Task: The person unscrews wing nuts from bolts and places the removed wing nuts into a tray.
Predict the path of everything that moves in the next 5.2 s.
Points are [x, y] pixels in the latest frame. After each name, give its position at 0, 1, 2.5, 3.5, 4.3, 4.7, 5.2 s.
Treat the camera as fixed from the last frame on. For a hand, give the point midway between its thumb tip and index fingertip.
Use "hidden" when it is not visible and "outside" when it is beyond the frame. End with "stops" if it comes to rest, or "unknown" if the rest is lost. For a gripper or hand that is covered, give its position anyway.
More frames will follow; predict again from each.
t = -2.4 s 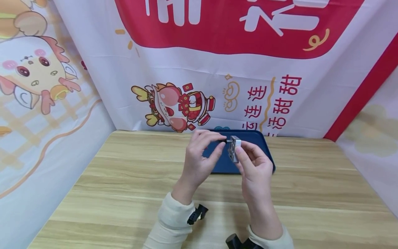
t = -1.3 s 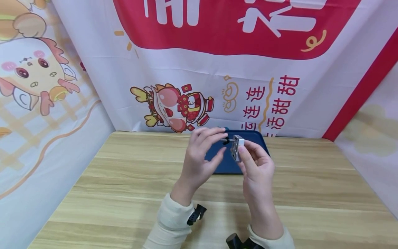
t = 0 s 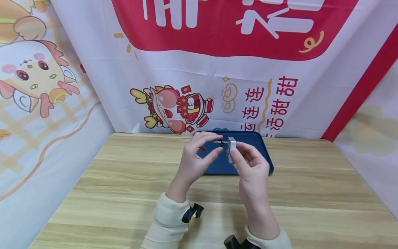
left hand: [219, 143] [217, 140] [216, 141] [215, 142] [217, 140] [216, 139] [213, 138]

